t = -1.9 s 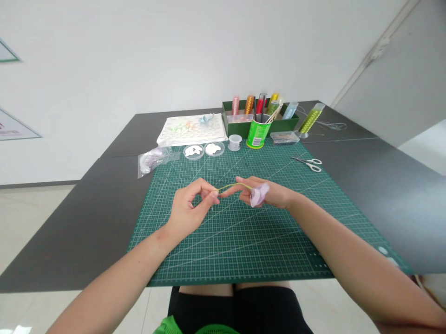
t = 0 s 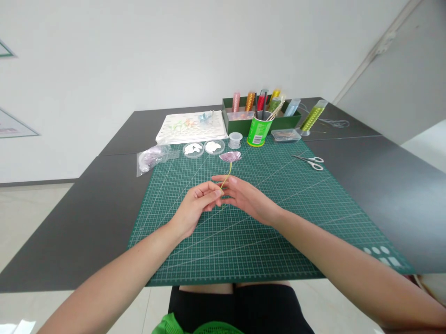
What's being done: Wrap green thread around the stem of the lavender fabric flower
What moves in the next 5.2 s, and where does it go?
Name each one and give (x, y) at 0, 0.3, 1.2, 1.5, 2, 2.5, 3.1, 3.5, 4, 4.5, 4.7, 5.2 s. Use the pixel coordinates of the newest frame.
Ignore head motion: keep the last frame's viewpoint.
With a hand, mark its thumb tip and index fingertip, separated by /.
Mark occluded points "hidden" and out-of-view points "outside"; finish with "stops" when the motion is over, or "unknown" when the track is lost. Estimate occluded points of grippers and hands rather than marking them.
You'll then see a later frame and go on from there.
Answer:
lavender fabric flower with green stem: (231, 158) (219, 149) (261, 199) (285, 224) (240, 152) (227, 157) (275, 211) (286, 211) (241, 158) (205, 136) (212, 137) (240, 157)
thin green thread: hidden hidden (239, 195) (236, 199) (216, 188) (214, 197) (239, 203) (236, 205) (219, 195) (218, 177) (221, 174) hidden
left hand: (224, 191)/(220, 198) (217, 184)/(214, 190) (228, 209)/(229, 217) (237, 226)/(234, 233) (215, 186)/(210, 190) (208, 179)/(206, 185) (236, 217)/(237, 226) (240, 223)/(237, 231) (216, 187)/(214, 195) (204, 174)/(198, 178) (209, 177)/(202, 181) (226, 189)/(222, 195)
right hand: (225, 178)/(211, 180) (221, 187)/(212, 188) (252, 171)/(241, 186) (242, 169)/(229, 175) (225, 190)/(218, 195) (229, 213)/(219, 216) (246, 192)/(230, 195) (239, 194)/(228, 194) (231, 209)/(218, 208) (244, 156)/(233, 174) (237, 167)/(234, 164) (226, 180)/(215, 183)

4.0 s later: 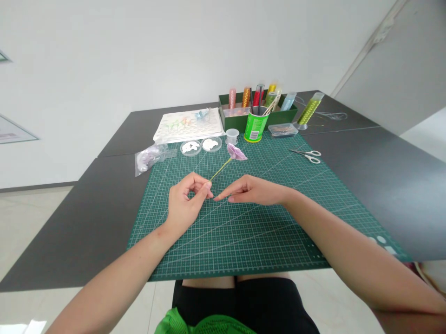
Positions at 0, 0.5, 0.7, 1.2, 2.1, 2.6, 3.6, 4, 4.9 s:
lavender fabric flower with green stem: (236, 153) (198, 132) (205, 133) (235, 152) (237, 152) (236, 151) (232, 152) (222, 155) (219, 147)
thin green thread: (215, 191) (214, 173) (218, 170) hidden hidden hidden hidden hidden (212, 188)
left hand: (211, 183)/(209, 191) (199, 170)/(193, 174) (204, 172)/(198, 177) (221, 184)/(218, 190) (227, 190)/(227, 188) (224, 190)/(230, 190) (223, 187)/(221, 192) (222, 189)/(220, 194) (209, 178)/(208, 184)
right hand: (227, 204)/(215, 204) (239, 152)/(229, 170) (233, 162)/(231, 160) (220, 175)/(210, 179) (219, 177)/(223, 184) (219, 177)/(225, 184) (217, 178)/(223, 187) (217, 182)/(224, 190) (215, 196)/(214, 205)

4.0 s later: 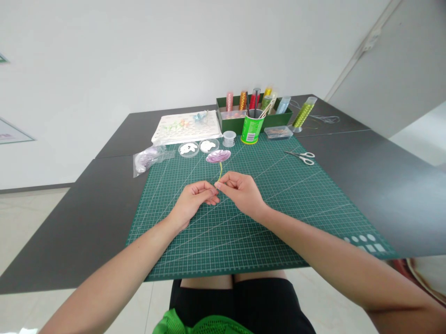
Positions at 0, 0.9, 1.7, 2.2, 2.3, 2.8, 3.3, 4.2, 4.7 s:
lavender fabric flower with green stem: (219, 157) (216, 149) (267, 217) (228, 152) (219, 146) (225, 162) (261, 212) (229, 155) (225, 154)
thin green thread: hidden (209, 189) (226, 197) (214, 184) (211, 184) (214, 190) (225, 199) (214, 186) (209, 182)
left hand: (219, 190)/(217, 195) (207, 179)/(205, 185) (227, 220)/(224, 225) (209, 183)/(206, 189) (203, 177)/(201, 183) (203, 185)/(204, 190) (223, 218)/(221, 223) (206, 182)/(204, 188) (200, 176)/(199, 181)
right hand: (214, 184)/(221, 190) (212, 197)/(211, 206) (228, 178)/(217, 178) (222, 188)/(216, 190) (222, 192)/(217, 194) (231, 195)/(220, 198) (234, 181)/(221, 188) (223, 191)/(219, 194) (221, 192)/(213, 189)

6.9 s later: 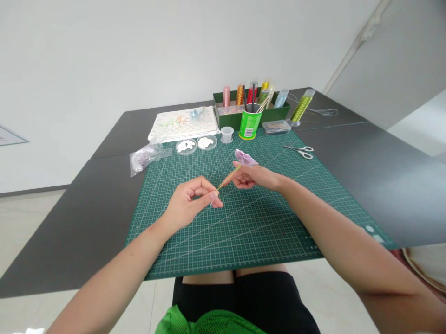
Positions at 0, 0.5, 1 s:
lavender fabric flower with green stem: (245, 159) (225, 148) (223, 143)
left hand: (220, 193)/(216, 198) (208, 178)/(203, 184) (207, 177)/(203, 181)
right hand: (230, 163)/(220, 190) (222, 179)/(215, 207) (229, 160)/(231, 167)

